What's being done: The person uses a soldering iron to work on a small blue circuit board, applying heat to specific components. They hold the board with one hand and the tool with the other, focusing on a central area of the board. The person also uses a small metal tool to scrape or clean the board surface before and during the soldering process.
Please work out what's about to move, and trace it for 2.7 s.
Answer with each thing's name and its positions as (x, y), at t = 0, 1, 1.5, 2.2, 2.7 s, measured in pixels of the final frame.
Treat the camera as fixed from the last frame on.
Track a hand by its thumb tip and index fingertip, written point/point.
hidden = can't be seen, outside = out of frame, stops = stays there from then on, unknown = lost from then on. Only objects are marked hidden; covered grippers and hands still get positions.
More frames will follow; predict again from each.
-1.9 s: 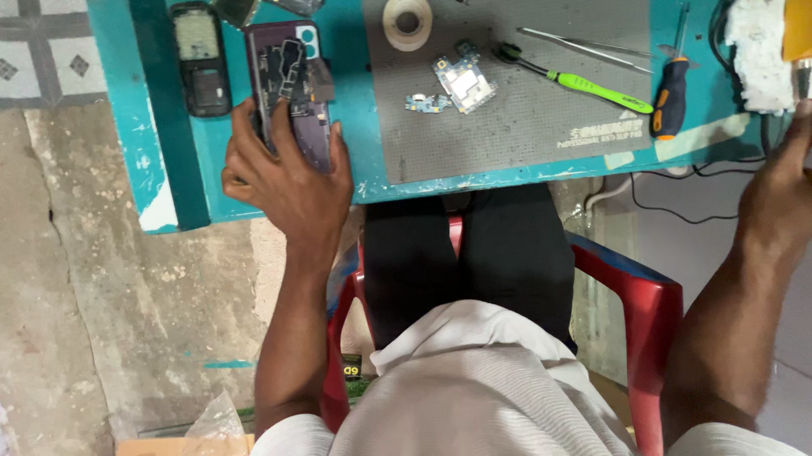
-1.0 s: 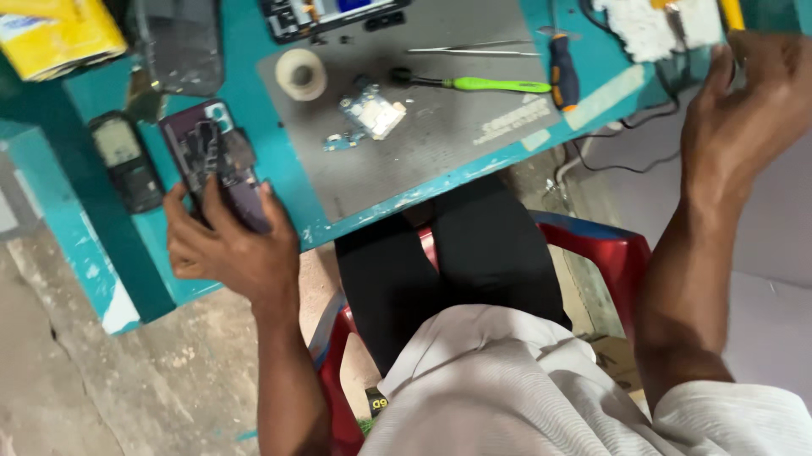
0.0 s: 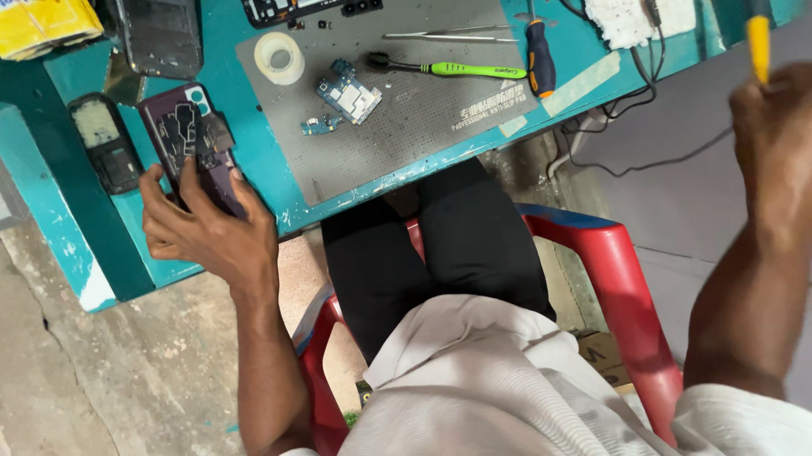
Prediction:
soldering iron with yellow and grey handle: (757, 32) (402, 227) (402, 223) (402, 223) (408, 220)
dark blue and orange screwdriver: (539, 51) (525, 32) outside outside outside
metal tweezers: (449, 35) (449, 35) (437, 32) (436, 31) (429, 38)
left hand: (233, 183)/(195, 169) (411, 237)/(419, 222) (410, 232)/(422, 226) stops
right hand: (760, 98)/(765, 98) (522, 63)/(547, 42) (524, 15)/outside (540, 54)/(556, 16) (459, 70)/(459, 19)

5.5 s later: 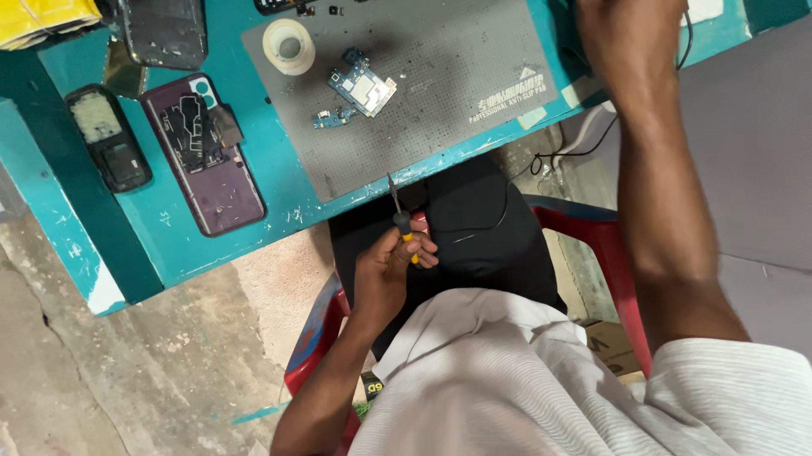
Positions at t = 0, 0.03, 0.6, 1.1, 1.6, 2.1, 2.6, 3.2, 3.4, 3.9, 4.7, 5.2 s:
soldering iron with yellow and grey handle: (403, 225) (403, 226) (412, 225) (418, 214) (419, 216) (419, 216) (417, 218) (416, 217) (415, 218) (418, 214) stops
thin metal scraping blade: hidden hidden (574, 118) (432, 169) (414, 156) (414, 166) (409, 160) (411, 133) (409, 148) (406, 131) (406, 161) (415, 165)
left hand: (416, 238)/(426, 229) (416, 239)/(426, 230) (421, 241)/(428, 229) (431, 234)/(428, 223) (430, 232)/(429, 225) (431, 231)/(429, 229) (422, 234)/(429, 225) (419, 234)/(429, 221) (417, 233)/(428, 222) (420, 230)/(430, 231) (435, 234)/(426, 229) (434, 234)/(423, 228)
right hand: outside (593, 1)/outside (593, 134)/(589, 127) (438, 167)/(437, 160) (418, 159)/(415, 150) (422, 158)/(417, 148) (420, 149)/(413, 144) (426, 141)/(416, 143) (414, 145)/(411, 136) (413, 142)/(410, 134) (415, 157)/(410, 146) (425, 158)/(421, 149)

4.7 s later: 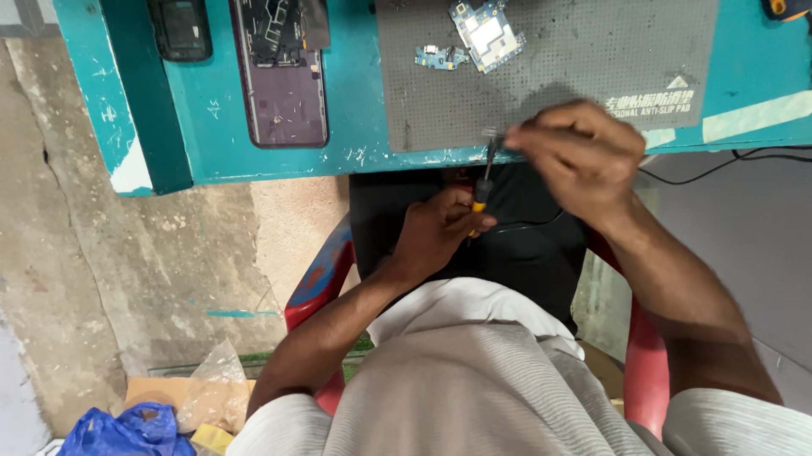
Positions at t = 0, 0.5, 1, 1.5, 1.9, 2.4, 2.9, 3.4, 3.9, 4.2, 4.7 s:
thin metal scraping blade: (505, 136) (511, 143) (509, 145) (510, 139) (511, 141) (508, 141) (508, 141) (507, 137) (526, 124) (529, 122) (522, 126)
left hand: (490, 219)/(479, 209) (489, 219)/(477, 207) (489, 221)/(476, 209) (488, 221)/(472, 209) (496, 227)/(465, 213) (492, 217)/(476, 211) (477, 205)/(487, 205) (477, 206)/(492, 202) (477, 204)/(492, 202) (477, 205)/(493, 196) (476, 205)/(492, 204)
right hand: (515, 135)/(520, 122) (524, 139)/(528, 128) (524, 138)/(522, 137) (525, 135)/(524, 130) (525, 139)/(527, 131) (520, 137)/(523, 131) (522, 135)/(523, 128) (519, 130)/(521, 124) (537, 122)/(541, 111) (555, 110)/(544, 110) (539, 122)/(541, 112)

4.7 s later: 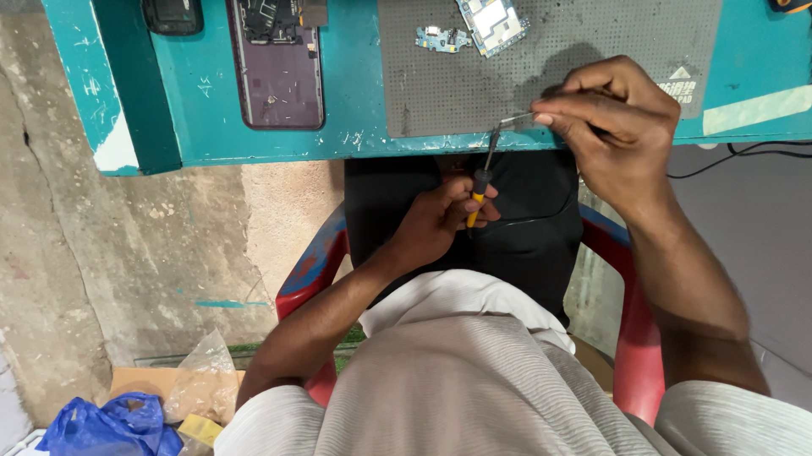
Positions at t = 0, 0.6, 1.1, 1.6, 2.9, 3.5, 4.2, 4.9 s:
thin metal scraping blade: (524, 115) (519, 117) (519, 105) (524, 102) (519, 116) (515, 131) (512, 135) (517, 129)
left hand: (475, 197)/(491, 196) (474, 195)/(491, 196) (473, 195)/(487, 196) (488, 206)/(478, 195) (491, 215)/(467, 193) (491, 212)/(467, 193) (482, 200)/(476, 187) (472, 196)/(487, 188)
right hand: (542, 111)/(545, 101) (534, 116)/(528, 108) (537, 113)/(533, 104) (537, 120)/(533, 111) (529, 126)/(531, 120) (532, 128)/(532, 124) (530, 137)/(529, 127) (534, 130)/(535, 121)

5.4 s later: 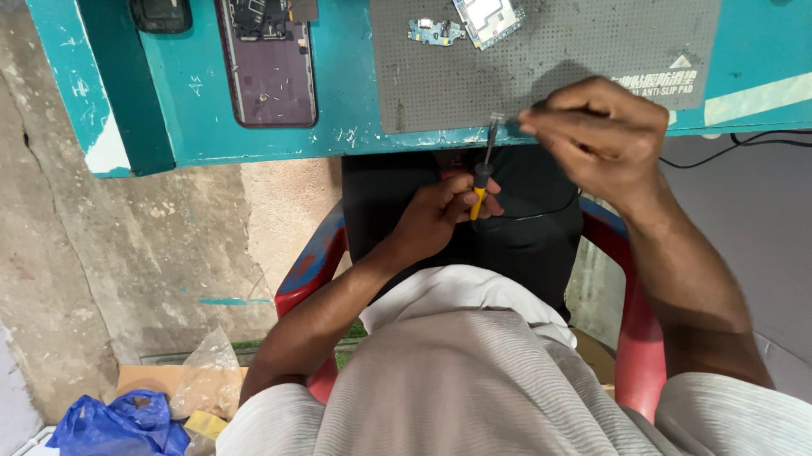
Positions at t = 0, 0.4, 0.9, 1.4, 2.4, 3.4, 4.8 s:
thin metal scraping blade: (513, 120) (518, 101) (519, 101) (517, 104) (516, 119) (523, 104) (514, 126)
left hand: (475, 192)/(495, 191) (475, 191)/(496, 192) (474, 191)/(498, 191) (483, 197)/(482, 191) (490, 205)/(473, 188) stops

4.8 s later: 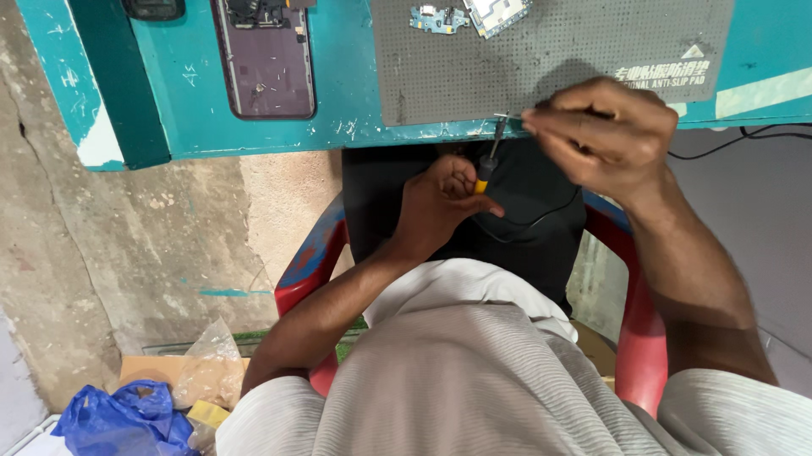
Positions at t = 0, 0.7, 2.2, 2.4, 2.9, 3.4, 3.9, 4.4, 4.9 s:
soldering iron with yellow and grey handle: (485, 171) (484, 171) (488, 171) (487, 171) (487, 171) (486, 172) (489, 176) (484, 199) (477, 180)
thin metal scraping blade: (516, 117) (521, 113) (511, 198) (511, 194) (505, 163) (531, 117) (527, 121) (511, 153) (505, 125)
left hand: (492, 199)/(472, 183) (494, 200)/(472, 183) (486, 200)/(488, 183) (486, 199)/(490, 183) (486, 198)/(490, 184) (486, 198)/(491, 180) (490, 204)/(492, 188) (490, 225)/(485, 212) (485, 205)/(480, 191)
right hand: (538, 120)/(537, 113) (536, 118)/(537, 111) (526, 179)/(551, 185) (527, 178)/(554, 184) (536, 156)/(531, 159) (541, 125)/(552, 117) (536, 121)/(544, 112) (522, 156)/(519, 144) (519, 134)/(515, 120)

